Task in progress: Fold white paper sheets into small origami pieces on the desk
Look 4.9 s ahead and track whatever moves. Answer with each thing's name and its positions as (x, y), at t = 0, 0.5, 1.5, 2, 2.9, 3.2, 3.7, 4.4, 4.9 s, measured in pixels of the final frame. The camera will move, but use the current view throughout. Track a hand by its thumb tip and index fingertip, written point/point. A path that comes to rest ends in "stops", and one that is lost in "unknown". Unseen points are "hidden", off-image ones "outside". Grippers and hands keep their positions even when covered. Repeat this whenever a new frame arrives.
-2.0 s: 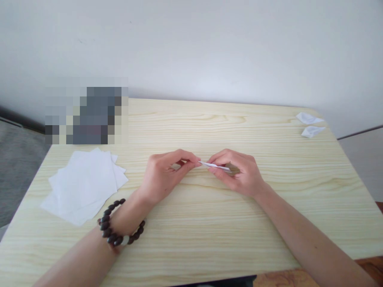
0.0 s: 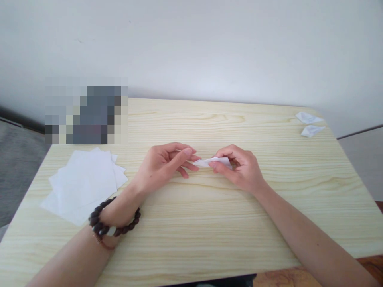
folded white origami paper: (211, 161) (212, 163) (213, 161) (209, 167) (209, 162) (208, 164) (205, 165) (202, 159) (203, 151)
left hand: (195, 152)/(199, 155) (200, 166)/(201, 168) (200, 166)/(201, 168) (200, 169)/(202, 171) (201, 169)/(203, 164) (202, 165)/(201, 159) (203, 168)/(202, 155) (201, 163)/(199, 151) (202, 157)/(203, 142)
right hand: (211, 165)/(215, 163) (210, 167)/(213, 165) (208, 165)/(212, 162) (212, 163)/(211, 162) (213, 159)/(212, 158) (214, 159)/(215, 158) (212, 165)/(212, 157) (206, 174)/(211, 156) (210, 165)/(215, 160)

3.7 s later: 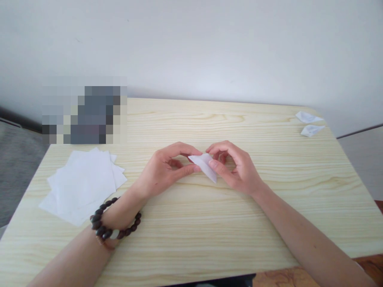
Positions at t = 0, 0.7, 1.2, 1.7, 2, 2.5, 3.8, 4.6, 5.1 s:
folded white origami paper: (204, 165) (201, 158) (202, 151) (202, 162) (202, 160) (203, 165) (205, 167) (203, 166) (200, 157)
left hand: (201, 167)/(201, 155) (199, 163)/(198, 151) (201, 156)/(202, 142) (195, 157)/(195, 164) (197, 159)/(196, 160) (196, 161)/(185, 172) (194, 164)/(191, 171) (199, 165)/(204, 162) (197, 159)/(203, 148)
right hand: (211, 164)/(211, 156) (204, 174)/(210, 156) (209, 165)/(214, 160) (210, 164)/(211, 163) (210, 159)/(215, 168) (208, 161)/(217, 174) (210, 161)/(217, 171) (210, 168)/(209, 157) (218, 159)/(208, 155)

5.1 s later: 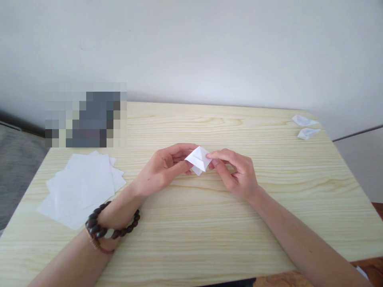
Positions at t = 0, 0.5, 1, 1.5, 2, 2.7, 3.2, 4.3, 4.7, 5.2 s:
folded white origami paper: (199, 160) (199, 164) (200, 162) (201, 163) (201, 166) (202, 168) (202, 168) (203, 169) (201, 166) (201, 166)
left hand: (196, 162)/(202, 151) (197, 163)/(206, 153) (196, 159)/(203, 151) (198, 158)/(201, 151) (200, 162)/(202, 154) (200, 161)/(201, 160) (201, 163)/(200, 162) (201, 165)/(201, 163) (198, 161)/(199, 161) (198, 161)/(197, 160)
right hand: (217, 162)/(207, 158) (216, 164)/(204, 163) (215, 164)/(204, 159) (216, 164)/(205, 158) (214, 164)/(206, 160) (212, 166)/(206, 162) (212, 167)/(207, 163) (213, 168)/(206, 167) (214, 165)/(210, 163) (214, 165)/(208, 163)

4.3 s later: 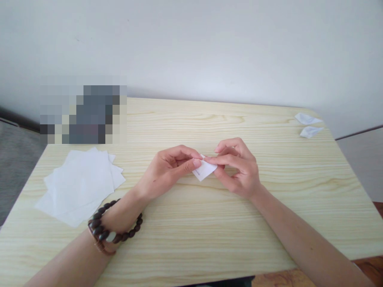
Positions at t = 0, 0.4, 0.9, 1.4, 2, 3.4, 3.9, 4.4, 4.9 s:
folded white origami paper: (204, 167) (202, 164) (202, 164) (200, 163) (201, 160) (202, 166) stops
left hand: (202, 163)/(203, 161) (199, 159)/(200, 159) (199, 158)/(198, 157) (200, 157)/(197, 158) (205, 170)/(194, 161) (203, 166)/(198, 162) (205, 164)/(201, 152) (200, 159)/(199, 159) (204, 163)/(202, 161)
right hand: (214, 167)/(207, 165) (215, 163)/(211, 161) (215, 163)/(210, 161) (212, 171)/(207, 161) (209, 170)/(211, 165) (209, 167)/(207, 166) (209, 161)/(211, 159) stops

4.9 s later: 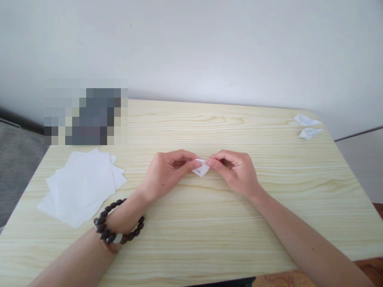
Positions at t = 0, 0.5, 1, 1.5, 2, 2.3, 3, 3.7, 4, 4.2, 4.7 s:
left hand: (204, 164)/(202, 162) (208, 173)/(201, 156) (202, 159)/(203, 158) (204, 163)/(204, 163) (208, 170)/(202, 163) (205, 167)/(202, 160) (198, 171)/(202, 162) (195, 167)/(200, 163) (193, 166)/(199, 164) (190, 163)/(198, 161) (194, 161)/(196, 162)
right hand: (206, 162)/(206, 165) (210, 158)/(209, 160) (209, 159)/(209, 160) (208, 164)/(212, 157) (212, 158)/(215, 158) (212, 158)/(212, 158) (208, 160)/(206, 160) (211, 166)/(203, 161) (208, 165)/(203, 163) (209, 164)/(201, 163) (207, 158)/(205, 162)

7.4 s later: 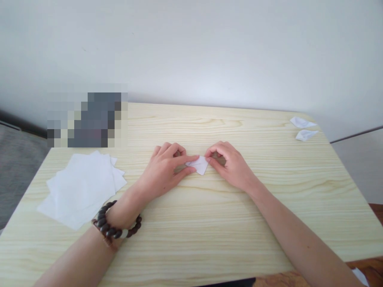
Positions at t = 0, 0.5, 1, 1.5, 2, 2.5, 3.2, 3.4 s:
left hand: (193, 168)/(199, 158) (193, 166)/(200, 159) (192, 161)/(197, 156) (193, 165)/(200, 160) (194, 164)/(191, 165) (193, 165)/(195, 166) stops
right hand: (209, 158)/(207, 159) (202, 163)/(202, 160) (207, 164)/(199, 160) (205, 165)/(200, 165) (205, 163)/(205, 166) (205, 168)/(202, 165) (209, 169)/(200, 171) (210, 170)/(200, 170)

